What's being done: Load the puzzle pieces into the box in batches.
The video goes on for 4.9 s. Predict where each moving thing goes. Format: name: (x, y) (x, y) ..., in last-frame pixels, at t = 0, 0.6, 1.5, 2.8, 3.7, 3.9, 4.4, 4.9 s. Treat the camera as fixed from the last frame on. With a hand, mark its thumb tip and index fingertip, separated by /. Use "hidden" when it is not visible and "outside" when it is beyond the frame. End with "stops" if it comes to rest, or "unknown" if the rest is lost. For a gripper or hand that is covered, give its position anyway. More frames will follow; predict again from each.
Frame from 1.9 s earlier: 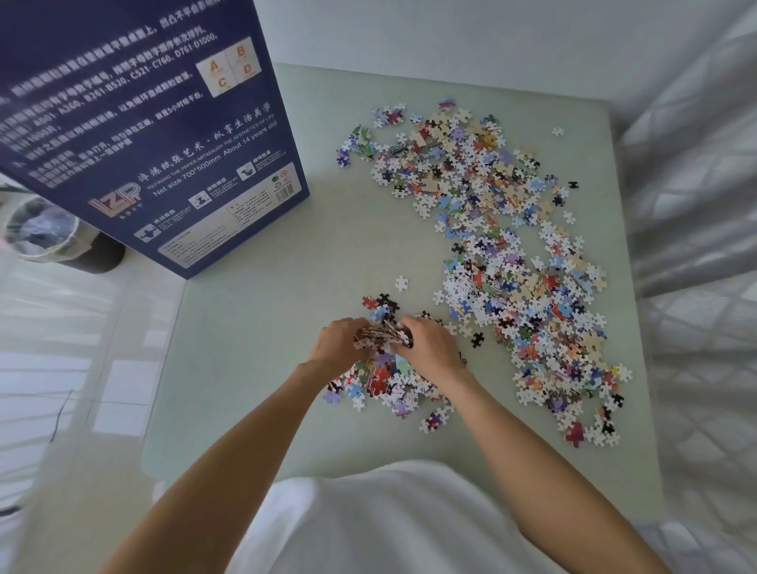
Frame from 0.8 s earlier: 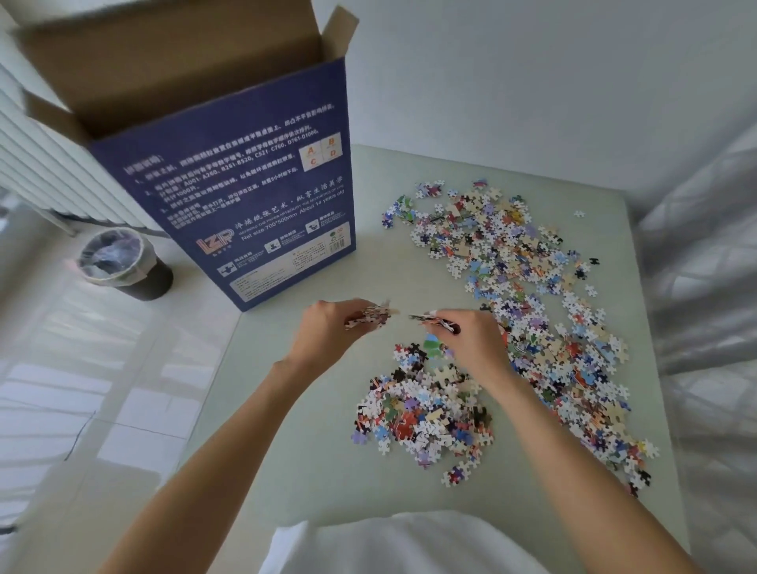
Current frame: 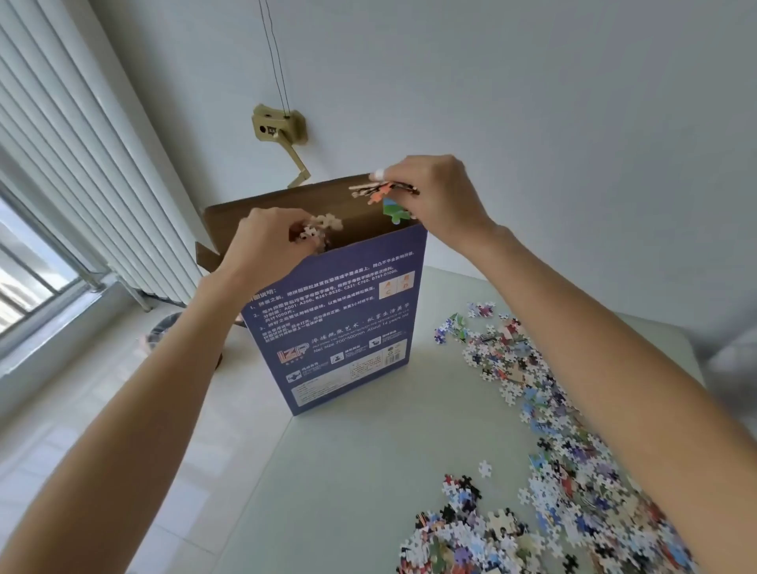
handful of puzzle pieces: hidden hidden hidden (438, 520) (405, 360) (346, 228) hidden hidden
handful of puzzle pieces: hidden hidden hidden (515, 550) (505, 397) (474, 283) (385, 196) (348, 235)
left hand: (317, 236)/(315, 217) (313, 247)/(320, 244) (441, 467)/(445, 439) (445, 529)/(441, 520) (405, 370)/(407, 351) (347, 235)/(344, 215) (325, 234)/(325, 226) (315, 254)/(322, 243)
right hand: (383, 193)/(376, 178) (343, 231)/(339, 221) (512, 524)/(517, 498) (509, 550)/(514, 533) (498, 399)/(501, 390) (471, 294)/(477, 289) (384, 195)/(384, 185) (342, 221)/(335, 213)

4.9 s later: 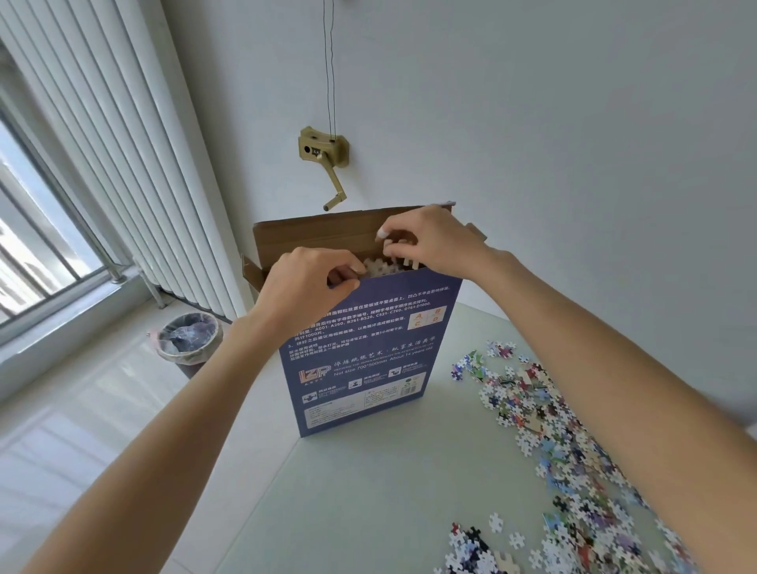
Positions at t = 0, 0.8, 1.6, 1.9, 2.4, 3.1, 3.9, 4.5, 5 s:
left hand: (355, 279)/(363, 268) (357, 276)/(363, 268) (456, 548)/(459, 478) outside/(438, 555) outside outside/(462, 545) outside/(469, 552) outside/(455, 573) outside
right hand: (385, 249)/(378, 240) (375, 252)/(364, 249) outside/(545, 566) outside outside outside outside outside outside

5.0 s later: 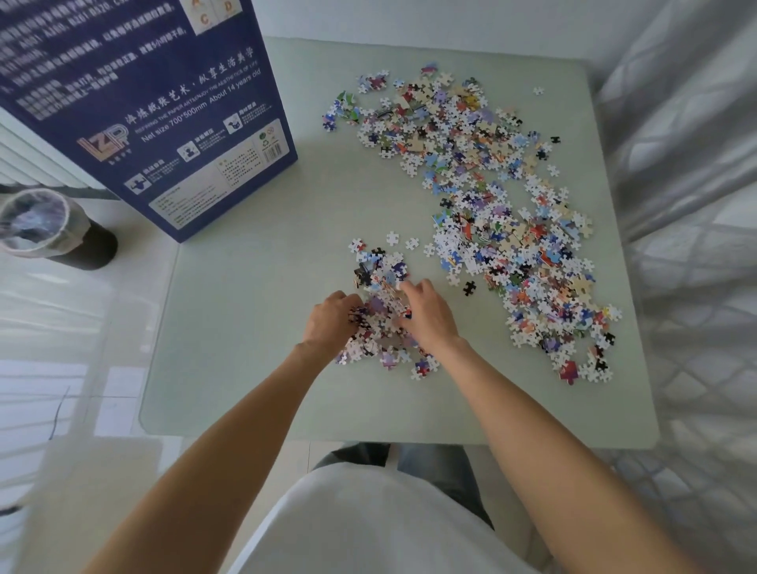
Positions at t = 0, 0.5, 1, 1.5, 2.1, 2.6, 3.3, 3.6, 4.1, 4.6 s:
handful of puzzle pieces: (360, 315) (345, 306) (263, 116) outside hidden hidden hidden hidden hidden hidden
handful of puzzle pieces: (403, 308) (419, 287) (376, 130) outside hidden hidden hidden hidden hidden hidden
left hand: (353, 319)/(360, 305) (349, 310)/(348, 302) (275, 116)/(275, 106) outside outside (241, 105)/(254, 101) (367, 349)/(357, 282) (365, 326)/(359, 282) (361, 320)/(352, 297) (373, 288)/(369, 272)
right hand: (395, 315)/(401, 287) (409, 290)/(413, 275) (354, 146)/(346, 120) outside outside (332, 164)/(322, 144) (369, 318)/(372, 269) (379, 308)/(379, 278) (406, 290)/(404, 271) (410, 293)/(410, 274)

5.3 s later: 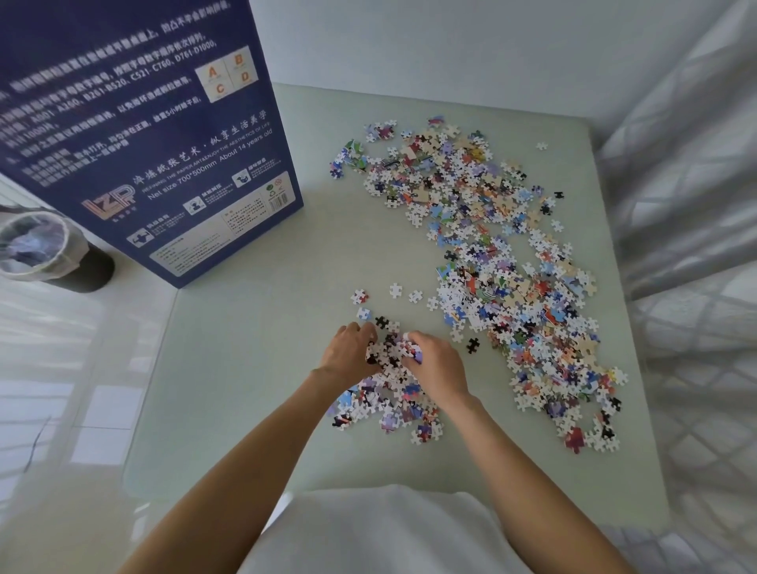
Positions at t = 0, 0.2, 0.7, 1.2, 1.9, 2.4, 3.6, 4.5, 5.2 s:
handful of puzzle pieces: (373, 354) (368, 354) (355, 345) (311, 273) hidden hidden hidden hidden hidden
handful of puzzle pieces: (409, 350) (410, 351) (410, 349) (397, 297) outside outside hidden hidden hidden
left hand: (382, 361)/(374, 333) (379, 365)/(371, 334) (367, 352)/(364, 339) (314, 280)/(326, 268) outside outside (301, 302)/(272, 270) (360, 414)/(345, 344) (385, 390)/(363, 343)
right hand: (401, 356)/(405, 334) (403, 356)/(406, 333) (403, 352)/(408, 329) (385, 298)/(392, 267) outside outside (378, 310)/(376, 287) (435, 439)/(443, 370) (399, 380)/(381, 315)

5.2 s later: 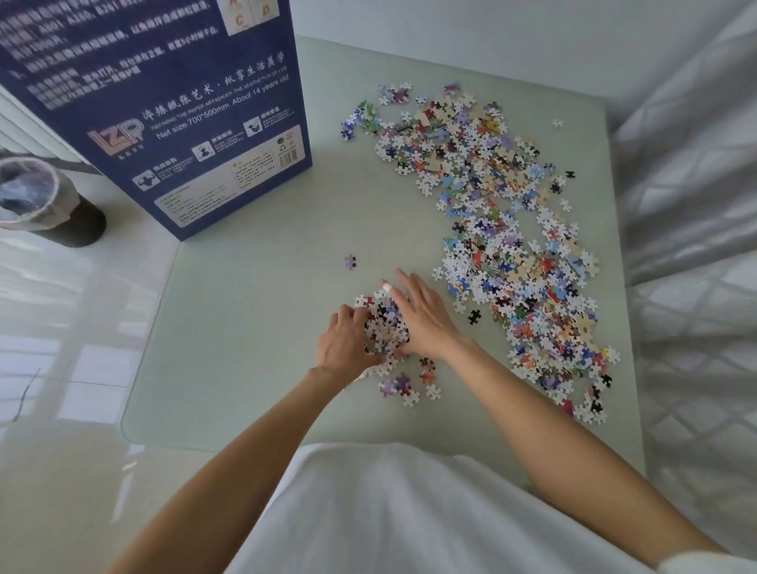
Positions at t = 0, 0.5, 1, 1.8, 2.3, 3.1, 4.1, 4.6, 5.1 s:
handful of puzzle pieces: hidden (370, 337) (370, 333) (298, 208) outside hidden hidden hidden hidden
handful of puzzle pieces: hidden (396, 334) (406, 328) (420, 251) outside outside hidden hidden hidden
left hand: (387, 354)/(367, 307) (371, 346)/(371, 321) (374, 342)/(371, 323) (317, 212)/(315, 202) outside outside (349, 277)/(361, 252) (382, 331)/(383, 295) (345, 392)/(348, 325)
right hand: (400, 347)/(386, 281) (396, 347)/(392, 314) (402, 333)/(402, 308) (402, 261)/(410, 230) outside outside (434, 315)/(439, 289) (423, 328)/(427, 302) (433, 386)/(444, 338)

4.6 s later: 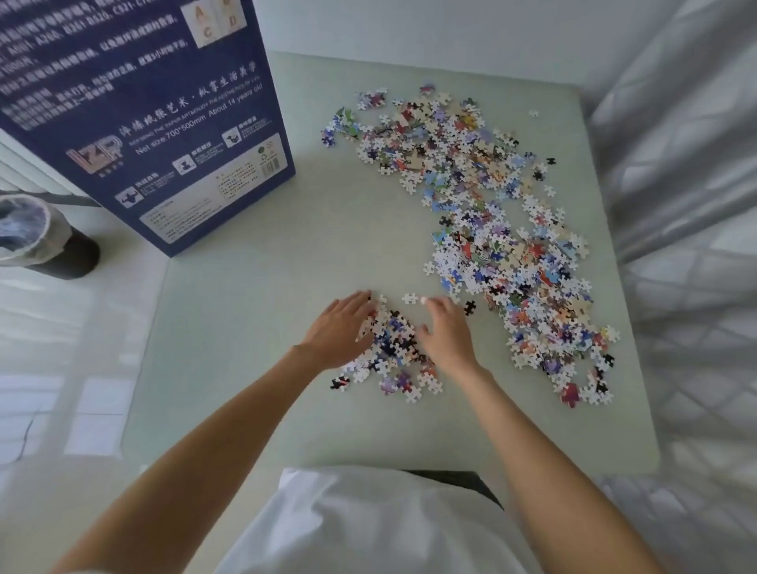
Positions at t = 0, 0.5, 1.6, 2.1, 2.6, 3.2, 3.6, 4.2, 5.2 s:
handful of puzzle pieces: hidden hidden (379, 344) (379, 349) (384, 349) (361, 315) outside outside hidden
handful of puzzle pieces: hidden hidden (399, 341) (403, 344) (407, 338) (419, 308) (322, 56) outside hidden
left hand: (377, 329)/(376, 293) (345, 394)/(343, 326) (398, 368)/(369, 318) (388, 359)/(378, 333) (398, 367)/(381, 329) (359, 319)/(355, 309) (177, 6)/outside outside (313, 72)/(328, 64)
right hand: (419, 322)/(420, 297) (434, 379)/(441, 330) (397, 361)/(388, 316) (396, 356)/(397, 337) (402, 346)/(401, 339) (410, 319)/(414, 298) (314, 91)/(313, 77) outside (380, 89)/(373, 88)

